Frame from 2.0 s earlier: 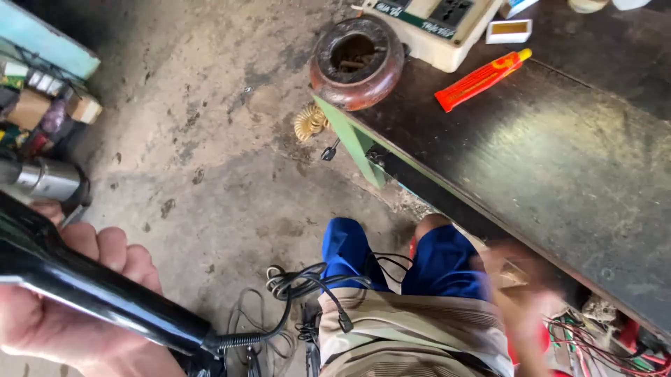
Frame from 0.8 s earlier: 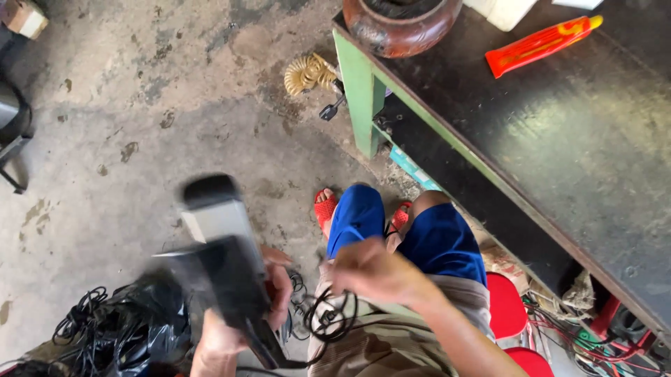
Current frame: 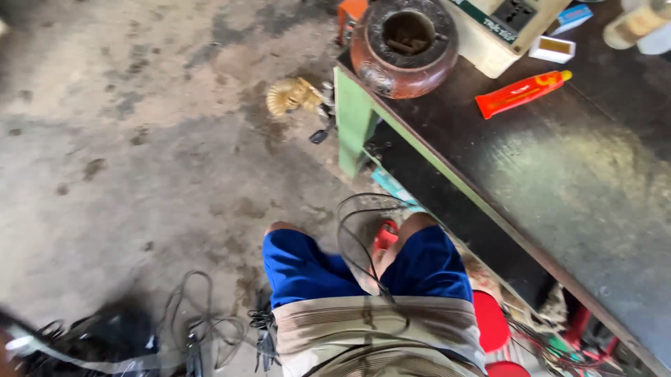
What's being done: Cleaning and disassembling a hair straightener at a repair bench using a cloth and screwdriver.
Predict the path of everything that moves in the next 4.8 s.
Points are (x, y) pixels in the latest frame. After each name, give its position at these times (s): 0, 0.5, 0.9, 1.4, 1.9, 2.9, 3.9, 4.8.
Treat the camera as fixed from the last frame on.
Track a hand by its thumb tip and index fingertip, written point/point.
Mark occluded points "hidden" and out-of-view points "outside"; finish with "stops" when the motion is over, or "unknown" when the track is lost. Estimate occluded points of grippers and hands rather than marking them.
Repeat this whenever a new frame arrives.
black hair straightener: (205, 249) (205, 201) (173, 100) outside outside outside outside outside

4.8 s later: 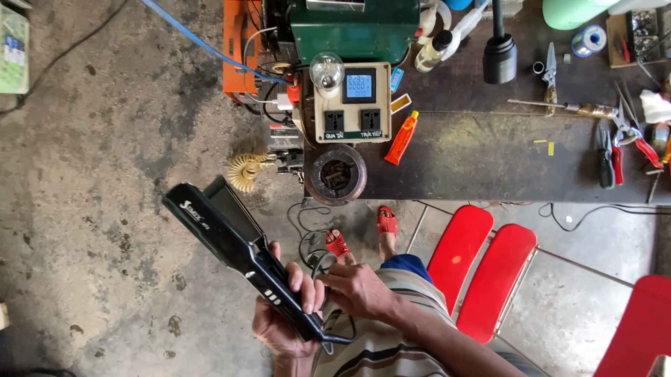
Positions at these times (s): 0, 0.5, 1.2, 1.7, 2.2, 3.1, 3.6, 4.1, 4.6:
black hair straightener: (243, 257) (218, 263) (250, 270) (257, 263) (256, 262) (251, 256) (250, 252) (230, 232) (260, 218)
left hand: (271, 287)/(278, 247) (241, 296)/(246, 282) (257, 300)/(270, 266) (266, 291)/(278, 269) (265, 287)/(281, 280) (260, 285)/(278, 282) (262, 280)/(277, 274) (270, 262)/(270, 228) (291, 262)/(300, 225)
right hand: (325, 294)/(321, 285) (430, 171)/(424, 185) (386, 107)/(381, 96) (385, 105)/(374, 87) (382, 109)/(378, 99) (373, 107)/(368, 109) (373, 109)/(368, 112) (341, 233)/(328, 228) (313, 299)/(305, 256)

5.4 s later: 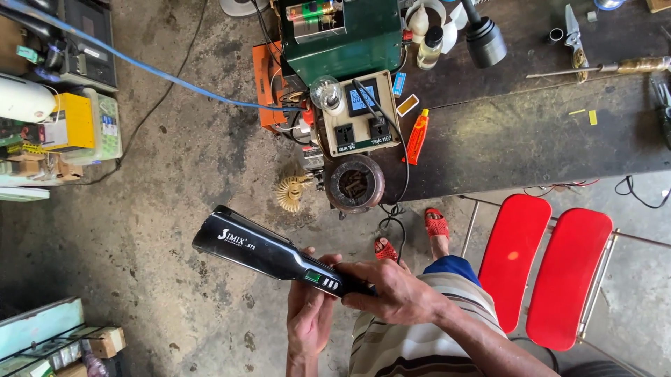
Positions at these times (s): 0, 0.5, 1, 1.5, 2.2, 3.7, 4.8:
black hair straightener: (281, 260) (273, 263) (256, 282) (255, 263) (280, 249) (278, 258) (279, 260)
left hand: (318, 292)/(313, 252) (325, 300)/(307, 260) (318, 310)/(294, 260) (310, 309)/(295, 256) (325, 306)/(307, 265) (322, 294)/(311, 247) (327, 292)/(314, 248)
right hand: (345, 300)/(338, 285) (338, 306)/(315, 265) (333, 312)/(319, 271) (319, 305)/(321, 290) (333, 299)/(332, 283) (334, 292)/(337, 280) (339, 291)/(338, 275)

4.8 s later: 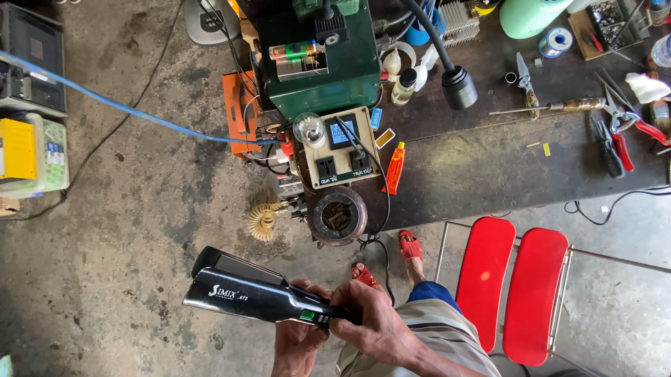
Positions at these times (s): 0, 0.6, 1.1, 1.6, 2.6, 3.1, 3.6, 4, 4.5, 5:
right hand: (336, 327)/(333, 310) (339, 326)/(337, 311) (339, 326)/(336, 311) (338, 327)/(336, 312) (335, 324)/(321, 324) (334, 331)/(321, 321) (335, 330)/(323, 324) (337, 333)/(323, 323) (334, 333)/(323, 326) (327, 330)/(312, 319)

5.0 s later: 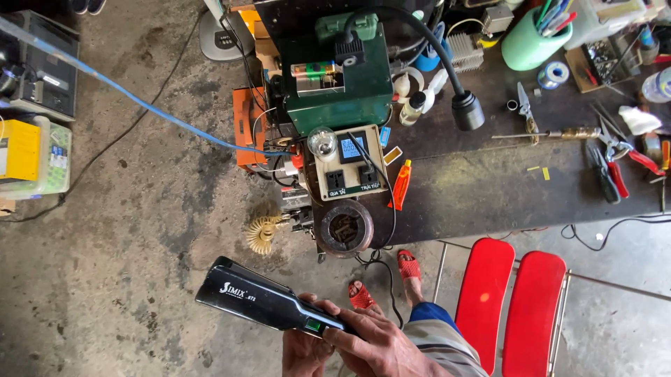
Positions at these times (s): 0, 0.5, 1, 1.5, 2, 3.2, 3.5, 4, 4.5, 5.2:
black hair straightener: (279, 308) (280, 303) (281, 297) (291, 295) (285, 321) (284, 338) (277, 340) (278, 342) (292, 330) (306, 306)
left hand: (332, 341)/(314, 299) (328, 338)/(312, 296) (345, 319)/(315, 294) (347, 323)/(313, 293) (315, 348)/(313, 301) (322, 341)/(312, 313) (319, 342)/(308, 315) (322, 345)/(312, 318) (328, 340)/(322, 314) (335, 328)/(335, 282)
right hand: (338, 341)/(325, 329) (335, 339)/(321, 312) (346, 320)/(344, 286) (349, 319)/(350, 283) (350, 363)/(342, 301) (466, 349)/(467, 347) (468, 349)/(468, 346) (467, 349)/(466, 345) (467, 347)/(466, 345) (441, 308)/(433, 290)

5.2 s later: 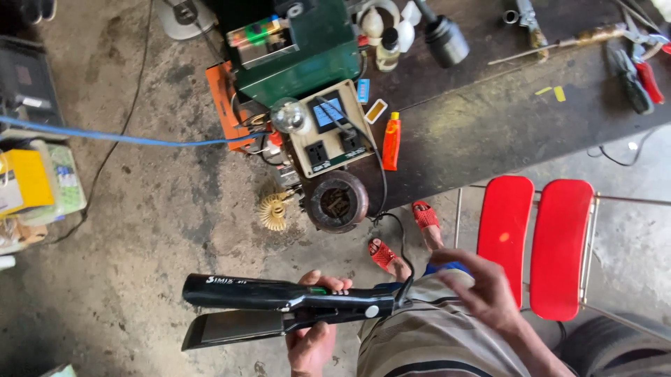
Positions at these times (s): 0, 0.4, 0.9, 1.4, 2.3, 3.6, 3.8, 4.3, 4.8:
black hair straightener: (288, 308) (299, 291) (316, 286) (319, 284) (321, 285) (321, 290) (322, 291) (321, 292) (318, 284)
left hand: (321, 326)/(317, 275) (320, 325)/(329, 288) (341, 321)/(343, 297) (342, 325)/(349, 296) (342, 321)/(344, 293) (339, 323)/(345, 289) (339, 323)/(344, 290) (337, 328)/(345, 294) (326, 320)/(337, 289)
right hand: (440, 277)/(431, 258) (362, 325)/(350, 317) (371, 330)/(373, 325) (372, 332)/(370, 323) (358, 327)/(368, 319) (361, 336)/(368, 324) (359, 336)/(368, 326) (360, 332)/(368, 322) (360, 330)/(359, 320)

